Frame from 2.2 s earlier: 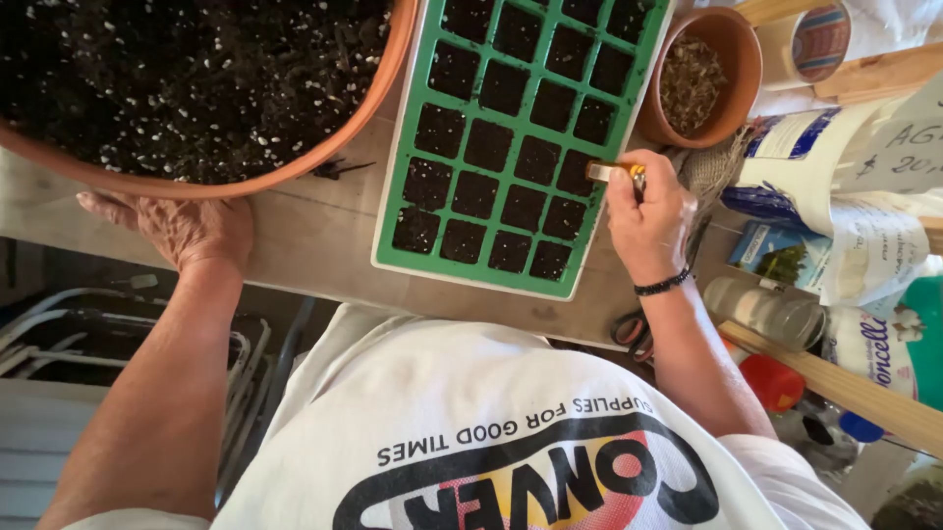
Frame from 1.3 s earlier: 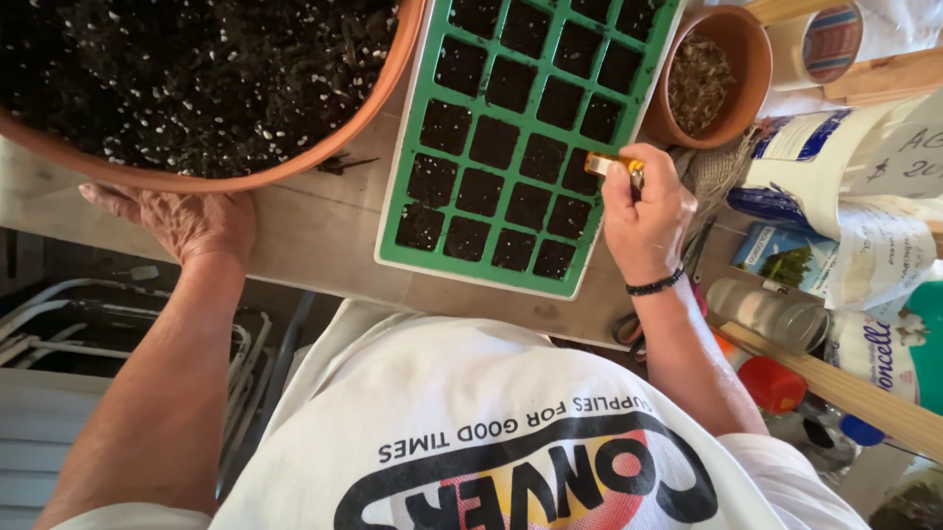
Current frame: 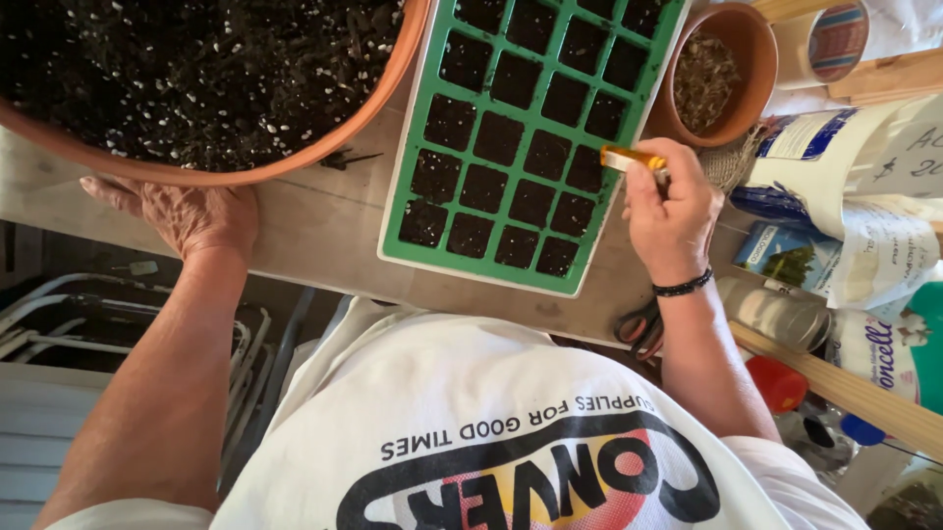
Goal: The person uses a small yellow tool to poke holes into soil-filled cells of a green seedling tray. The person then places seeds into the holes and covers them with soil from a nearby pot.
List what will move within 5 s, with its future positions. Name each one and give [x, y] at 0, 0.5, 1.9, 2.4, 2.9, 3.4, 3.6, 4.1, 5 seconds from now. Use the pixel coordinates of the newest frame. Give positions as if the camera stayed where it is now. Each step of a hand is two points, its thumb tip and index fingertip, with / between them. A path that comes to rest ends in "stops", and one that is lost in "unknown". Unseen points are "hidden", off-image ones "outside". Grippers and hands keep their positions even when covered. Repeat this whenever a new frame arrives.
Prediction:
small yellow seed-sowing tool: [632, 160] [603, 162] [607, 193] [610, 192] [620, 188] [622, 178] [624, 179] [603, 159] [585, 156]
right hand: [639, 163]/[634, 150] [604, 170]/[601, 155] [610, 199]/[605, 185] [612, 197]/[605, 185] [620, 195]/[618, 181] [621, 173]/[625, 170] [624, 175]/[628, 171] [606, 152]/[607, 150] [584, 150]/[590, 151]

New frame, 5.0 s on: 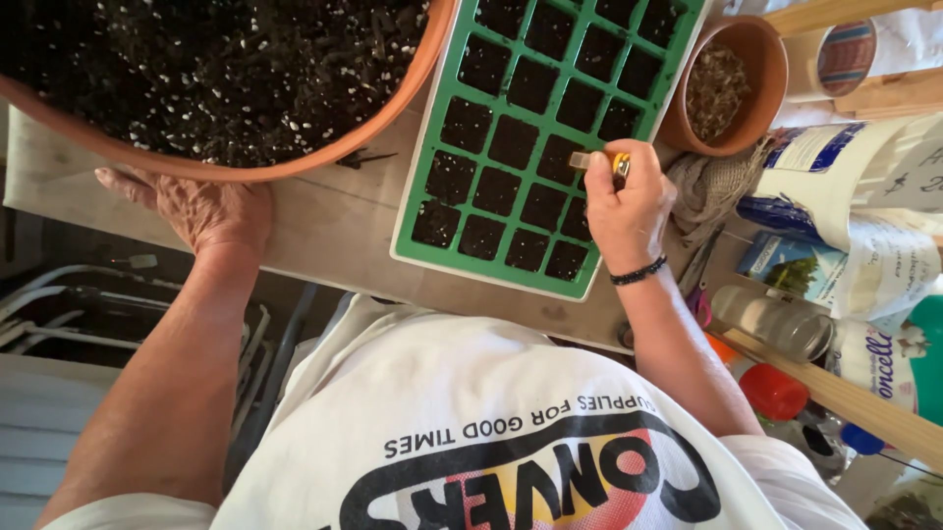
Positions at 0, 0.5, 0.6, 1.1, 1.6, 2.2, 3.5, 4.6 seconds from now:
small yellow seed-sowing tool: [603, 162] [591, 154] [592, 157] [586, 154] [574, 156] [572, 150] [575, 159] [566, 172]
left hand: [237, 124]/[174, 94] [229, 120]/[167, 88] [227, 123]/[156, 92] [232, 120]/[161, 89] [234, 128]/[166, 93] [232, 126]/[156, 95] [233, 122]/[152, 91] [231, 117]/[171, 90]
right hand: [602, 156]/[607, 157] [590, 148]/[593, 149] [589, 149]/[592, 147] [589, 152]/[582, 147] [569, 166]/[571, 148] [570, 157]/[573, 142] [575, 155]/[575, 150] [561, 173]/[568, 163]

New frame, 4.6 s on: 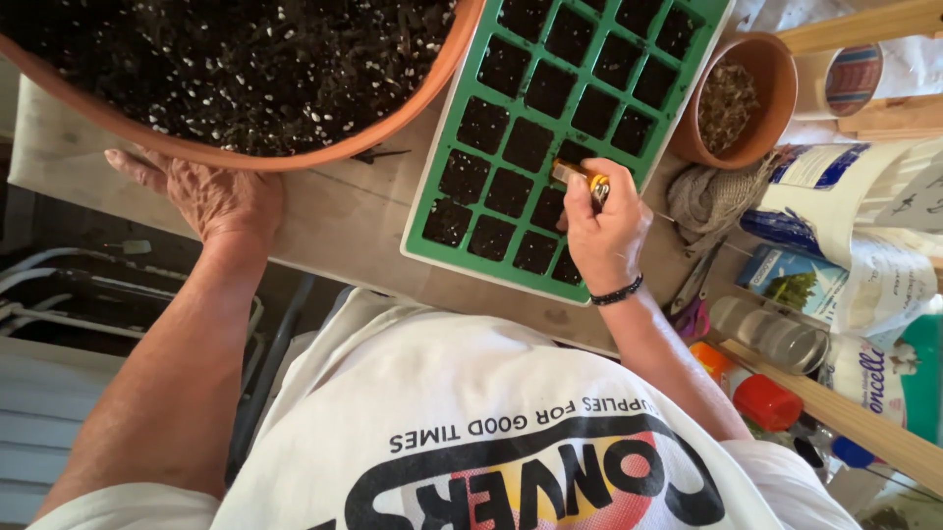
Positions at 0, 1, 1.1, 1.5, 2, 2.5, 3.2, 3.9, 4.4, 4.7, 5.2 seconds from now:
small yellow seed-sowing tool: [584, 177] [604, 184] [609, 183] [608, 179] [607, 179] [584, 178] [562, 132] [538, 124] [554, 131] [552, 135] [558, 149]
left hand: [252, 105]/[191, 74] [258, 115]/[187, 80] [257, 117]/[174, 78] stops
right hand: [579, 177]/[586, 168] [600, 181]/[604, 174] [605, 182]/[610, 174] [608, 174]/[611, 167] [611, 176]/[610, 168] [579, 183]/[580, 169] [561, 134]/[565, 125] [536, 118]/[543, 122] [558, 132]/[561, 126] [556, 141]/[561, 133] [554, 147]/[563, 142]

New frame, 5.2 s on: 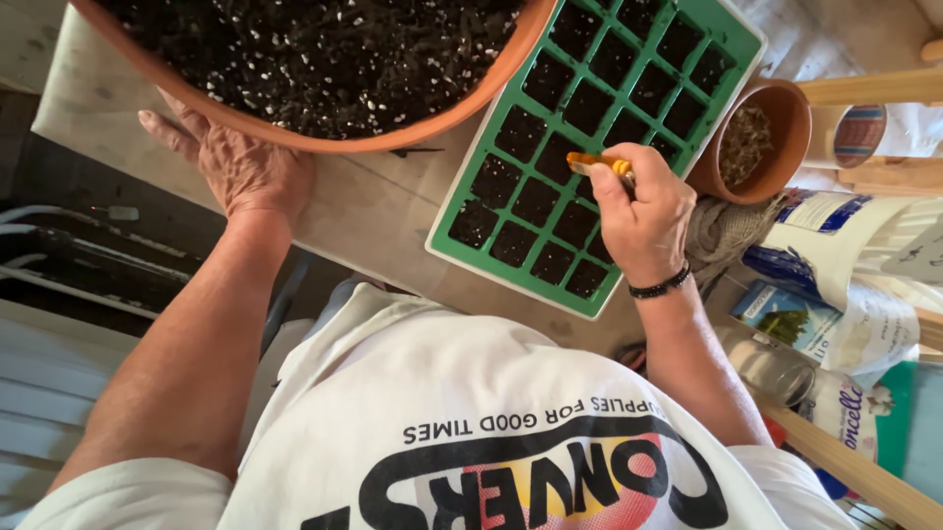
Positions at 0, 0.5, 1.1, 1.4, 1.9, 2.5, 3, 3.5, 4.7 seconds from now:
small yellow seed-sowing tool: [601, 165] [591, 172] [572, 165] [565, 172] [571, 161] [571, 155] [572, 159] [565, 167] [593, 162]
left hand: [301, 95]/[234, 47] [296, 88]/[229, 42] [300, 90]/[222, 39] [292, 88]/[231, 44] [293, 83]/[224, 40] [298, 92]/[225, 45] [294, 89]/[218, 41] [296, 86]/[222, 38] [278, 91]/[216, 46]
right hand: [599, 163]/[607, 159] [590, 171]/[595, 164] [573, 163]/[569, 156] [561, 171]/[560, 169] [564, 163]/[566, 153] [569, 156]/[571, 149] [576, 152]/[568, 148] [562, 161]/[569, 157] [592, 154]/[597, 148]

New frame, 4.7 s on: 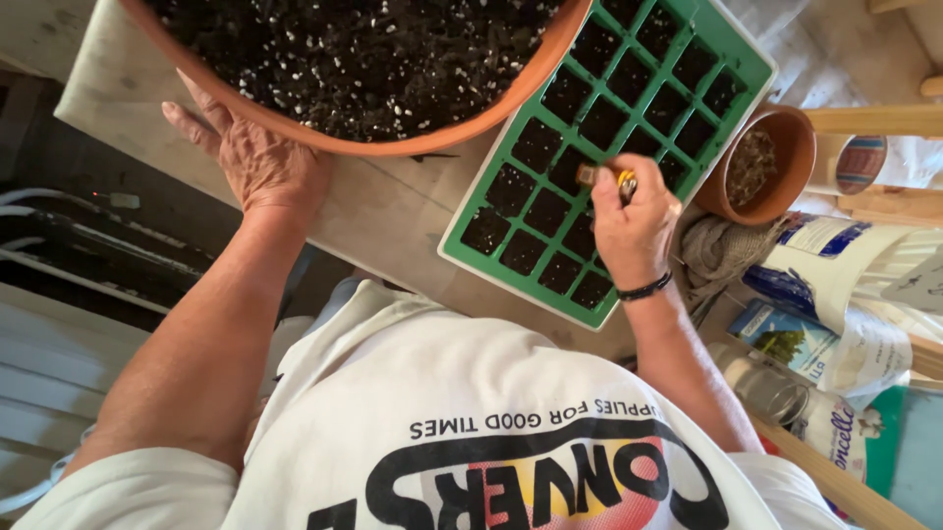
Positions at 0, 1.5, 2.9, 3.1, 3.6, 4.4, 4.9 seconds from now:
small yellow seed-sowing tool: [609, 177] [539, 143] [554, 124] [556, 129] [564, 156] [548, 163] [561, 139]
left hand: [307, 91]/[247, 44] [313, 81]/[236, 29] [312, 90]/[244, 35] [300, 94]/[239, 42] [320, 96]/[235, 39] [314, 102]/[234, 43] [314, 92]/[222, 39]
right hand: [609, 168]/[613, 163] [552, 141]/[543, 142] [562, 125]/[555, 122] [571, 132]/[558, 126] [567, 160]/[569, 150] [554, 172]/[554, 166] [565, 146]/[560, 137]

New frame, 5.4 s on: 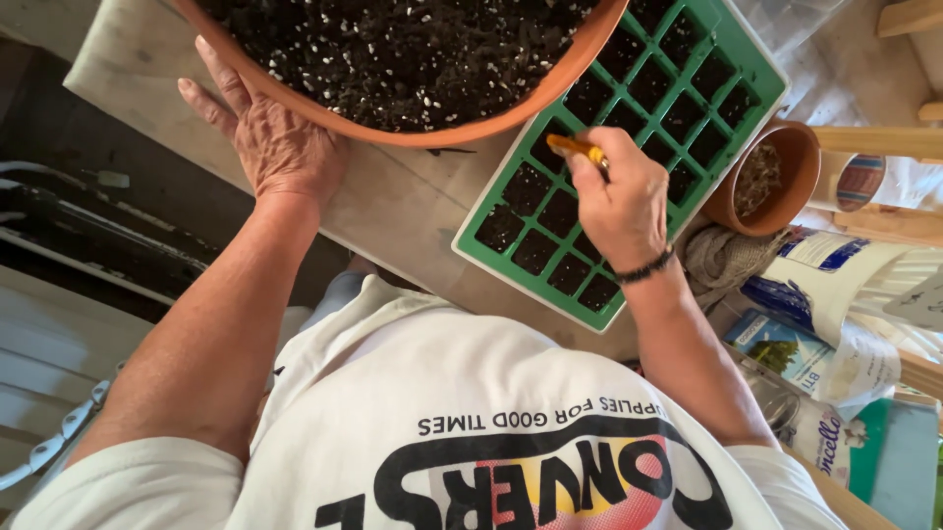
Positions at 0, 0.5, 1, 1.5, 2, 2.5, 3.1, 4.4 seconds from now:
small yellow seed-sowing tool: [578, 149] [553, 183] [537, 191] [528, 204] [527, 204] [532, 201] [568, 208] [557, 215]
left hand: [338, 75]/[265, 17] [335, 76]/[259, 14] [323, 84]/[256, 29] [274, 107]/[226, 14] [130, 15]/[85, 5] [130, 9]/[100, 25] stops
right hand: [582, 155]/[583, 142] [553, 192]/[555, 176] [537, 198]/[538, 189] [527, 211]/[531, 202] [525, 210]/[530, 197] [530, 211]/[538, 199] [559, 214]/[569, 195] [552, 219]/[562, 205]

